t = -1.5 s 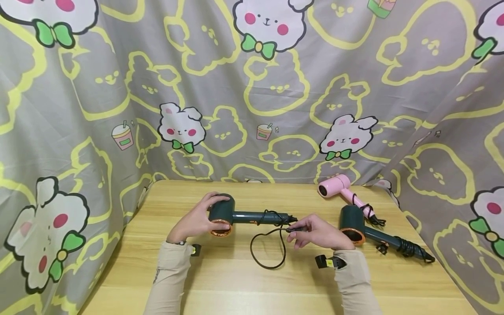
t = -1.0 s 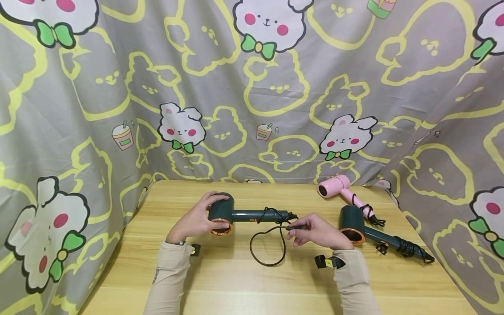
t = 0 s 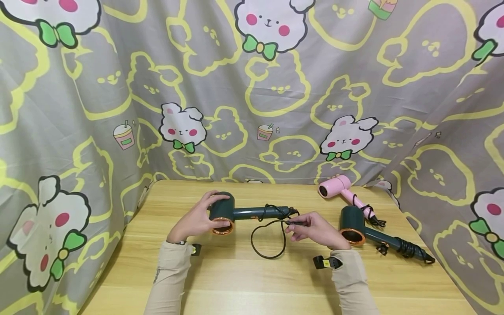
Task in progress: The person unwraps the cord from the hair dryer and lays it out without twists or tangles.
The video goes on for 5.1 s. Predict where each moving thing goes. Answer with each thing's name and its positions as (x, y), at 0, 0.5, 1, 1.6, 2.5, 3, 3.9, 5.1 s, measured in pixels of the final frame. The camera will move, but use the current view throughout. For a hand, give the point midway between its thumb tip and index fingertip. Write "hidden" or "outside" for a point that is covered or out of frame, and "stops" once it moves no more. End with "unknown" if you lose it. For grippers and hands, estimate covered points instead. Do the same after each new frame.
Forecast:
right hand: (290, 226) (290, 225) (288, 225) (288, 225) (290, 226) (299, 219) (300, 203) (293, 228)

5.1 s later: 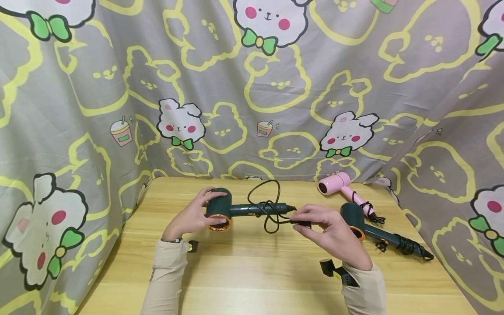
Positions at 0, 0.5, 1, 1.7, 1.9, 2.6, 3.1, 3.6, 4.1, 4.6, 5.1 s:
dark green hair dryer with black cord: (236, 210) (235, 206) (233, 207) (238, 214) (240, 218) (243, 221) (243, 219) (240, 214) (236, 210) stops
left hand: (226, 209) (223, 205) (220, 205) (225, 211) (228, 214) (233, 217) (233, 215) (229, 210) (224, 208) stops
right hand: (293, 226) (288, 239) (294, 228) (306, 208) (309, 201) (313, 194) (315, 219) (295, 229) (285, 230) (290, 224) (294, 215)

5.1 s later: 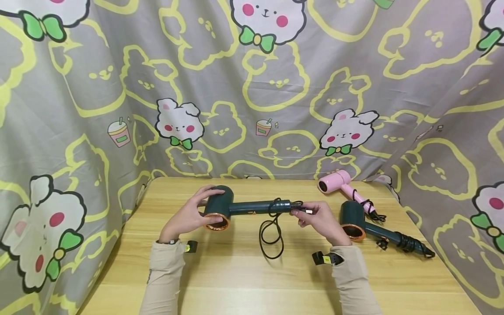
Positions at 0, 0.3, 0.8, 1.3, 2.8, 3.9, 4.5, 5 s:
dark green hair dryer with black cord: (236, 208) (236, 210) (238, 211) (235, 213) (211, 232) (204, 226) stops
left hand: (223, 208) (223, 209) (225, 210) (223, 211) (200, 229) (191, 227) (290, 237) (297, 236)
right hand: (294, 214) (299, 209) (300, 202) (317, 194) (399, 225) (400, 288) (335, 257) (333, 254)

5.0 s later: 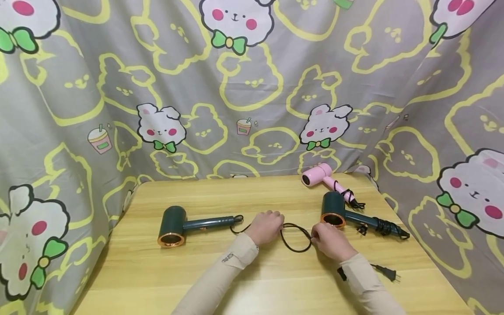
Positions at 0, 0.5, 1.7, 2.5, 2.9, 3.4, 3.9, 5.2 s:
dark green hair dryer with black cord: (190, 225) (190, 225) (187, 226) (193, 226) (189, 219) (190, 195) (197, 187) (186, 194)
left hand: (281, 229) (257, 221) (237, 224) (242, 219) (239, 216) (240, 205) (241, 203) (261, 212)
right hand: (314, 243) (339, 238) (303, 213) (301, 211) (301, 211) (299, 211) (299, 210) (304, 199)

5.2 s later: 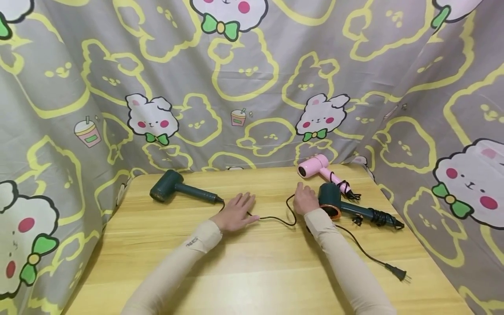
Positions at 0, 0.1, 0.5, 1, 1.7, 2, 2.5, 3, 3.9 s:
dark green hair dryer with black cord: (346, 207) (346, 207) (346, 207) (346, 207) (346, 207) (347, 207) (344, 204) (327, 187) (253, 178)
left hand: (256, 206) (258, 206) (264, 193) (308, 183) (327, 194) (330, 198) (324, 194) (303, 181) (225, 182)
right hand: (300, 192) (300, 190) (313, 184) (393, 190) (403, 209) (410, 215) (397, 213) (382, 192) (300, 173)

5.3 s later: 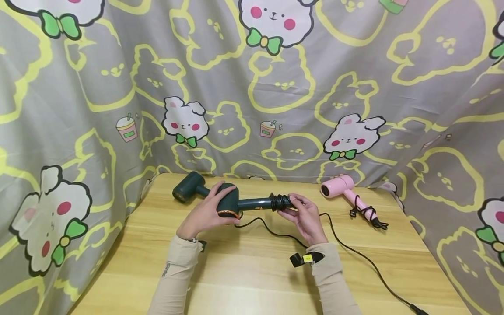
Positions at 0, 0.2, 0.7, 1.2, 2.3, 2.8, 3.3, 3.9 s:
dark green hair dryer with black cord: (244, 205) (243, 206) (243, 209) (248, 215) (238, 212) (232, 209) (231, 207) (236, 211)
left hand: (237, 204) (237, 205) (235, 210) (240, 215) (231, 212) (225, 209) (223, 208) (228, 211)
right hand: (290, 198) (289, 199) (294, 200) (285, 221) (292, 212) (285, 226) (284, 230) (296, 219)

